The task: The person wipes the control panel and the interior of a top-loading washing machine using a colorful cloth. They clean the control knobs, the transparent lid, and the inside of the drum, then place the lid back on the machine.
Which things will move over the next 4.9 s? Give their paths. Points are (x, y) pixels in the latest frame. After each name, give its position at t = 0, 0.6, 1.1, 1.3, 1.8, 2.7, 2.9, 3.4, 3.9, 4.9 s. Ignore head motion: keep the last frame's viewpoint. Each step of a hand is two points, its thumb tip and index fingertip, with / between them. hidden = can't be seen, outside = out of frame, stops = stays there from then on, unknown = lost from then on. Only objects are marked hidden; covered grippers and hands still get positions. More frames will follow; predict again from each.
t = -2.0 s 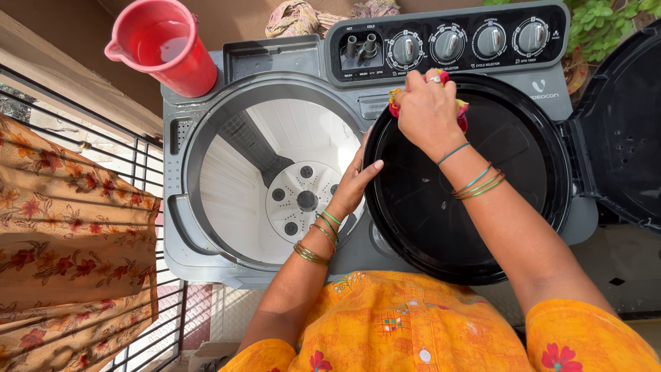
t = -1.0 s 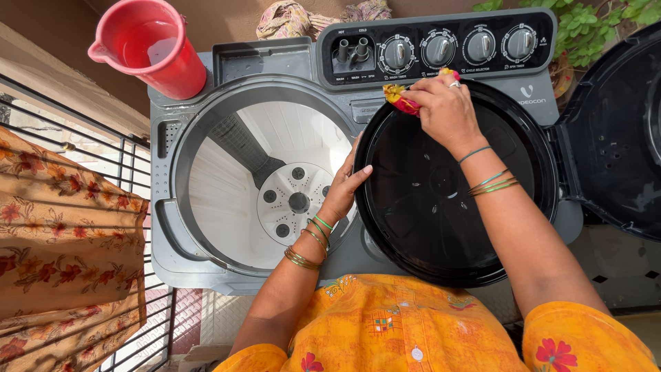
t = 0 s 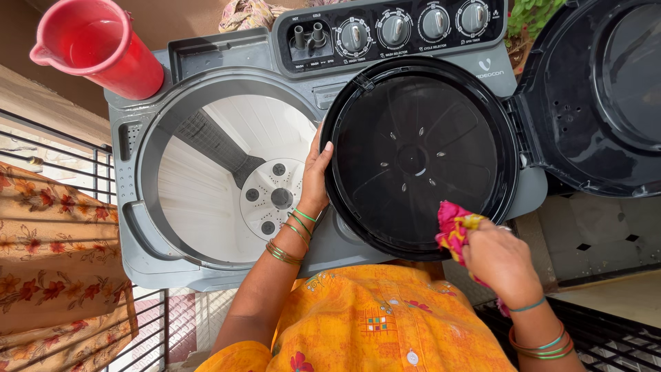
pink and yellow cloth: (458, 231) (426, 120) (395, 152) (416, 156) (416, 140) (432, 172) (486, 131) (407, 165) (424, 87) (466, 110)
round black plastic-wrapped lid: (418, 158) (428, 151) (434, 145) (442, 145) (447, 138) stops
left hand: (329, 143)/(326, 121) (335, 138)/(337, 119) (335, 110)/(350, 101) (351, 116)/(357, 103) (349, 112)/(353, 98) (343, 119)/(345, 107) (345, 120)/(346, 106) (343, 122)/(346, 108) stops
right hand: (466, 247)/(476, 249) (430, 136)/(437, 109) (370, 188)/(369, 170) (408, 183)/(408, 175) (403, 168)/(379, 141) (438, 195)/(404, 183) (475, 140)/(453, 117) (409, 181)/(376, 164) (417, 92)/(416, 59) (447, 118)/(434, 91)

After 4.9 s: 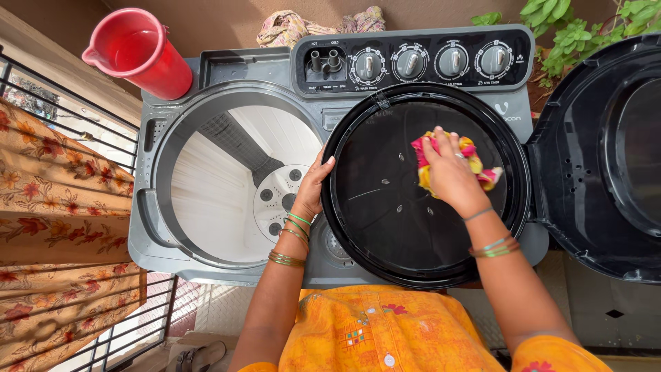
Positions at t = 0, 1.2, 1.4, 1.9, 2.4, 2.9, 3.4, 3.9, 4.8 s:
pink and yellow cloth: (454, 161) (363, 205) (387, 139) (419, 219) (523, 179) (501, 183) (460, 134) (349, 137) (362, 153)
round black plastic-wrapped lid: (426, 186) (422, 187) (420, 186) (416, 179) (443, 90) (375, 151) (380, 193) (375, 187) (381, 184)
left hand: (332, 158)/(335, 141) (323, 159)/(329, 142) (325, 160)/(330, 143) (324, 158)/(329, 137) (357, 190)/(385, 175) (355, 249)/(389, 248) (294, 170)/(271, 148) (282, 150)/(296, 151) (290, 152)/(303, 145)
right hand: (435, 165)/(426, 139) (359, 211)/(336, 195) (393, 149)/(375, 125) (436, 220)/(418, 194) (559, 178)/(540, 148) (510, 194)/(517, 167) (466, 141)/(467, 123) (310, 164)/(316, 142) (317, 174)/(319, 146)

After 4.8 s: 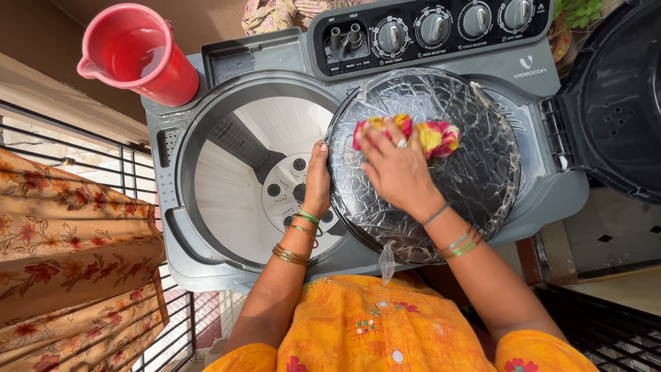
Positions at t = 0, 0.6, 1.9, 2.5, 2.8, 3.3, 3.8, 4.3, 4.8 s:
pink and yellow cloth: (409, 136) (487, 101) (393, 103) (499, 211) (514, 131) (421, 204) (515, 147) (448, 152) (404, 209)
left hand: (322, 147)/(332, 137) (331, 150)/(339, 139) (311, 145)/(333, 139) (329, 140)/(346, 139) stops
right hand: (364, 166)/(361, 136) (456, 81)/(456, 69) (349, 120)/(344, 113) (487, 228)/(478, 210) (486, 107)/(489, 96) (396, 244)/(378, 233) (540, 146)/(536, 124) (426, 153)/(447, 121) (414, 232)/(399, 216)

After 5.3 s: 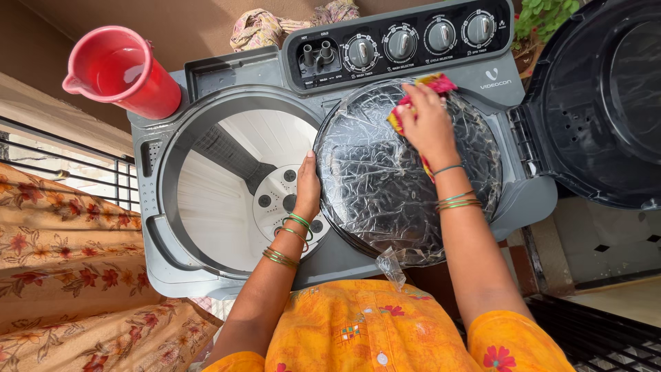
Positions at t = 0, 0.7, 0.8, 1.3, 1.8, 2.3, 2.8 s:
pink and yellow cloth: (418, 109) (472, 156) (465, 150) (369, 219) (548, 214) (561, 252) (585, 215)
round black plastic-wrapped lid: (408, 172) (408, 172) (406, 172) (408, 173) (382, 147) (234, 63) (492, 79)
dark hinged spin tub lid: (601, 105) (601, 105) (601, 105) (601, 105) (601, 105) (560, 107) (465, 194)
left hand: (309, 153)/(321, 151) (310, 154)/(323, 153) (310, 154)/(322, 153) (308, 154)/(322, 157) (277, 143)/(304, 141) (122, 130)/(137, 80) (384, 181)/(395, 160)
right hand: (401, 108)/(408, 84) (467, 140)/(474, 122) (460, 113)/(465, 101) (356, 253)/(344, 244) (592, 216)/(590, 203) (584, 228)/(587, 197) (646, 211)/(627, 181)

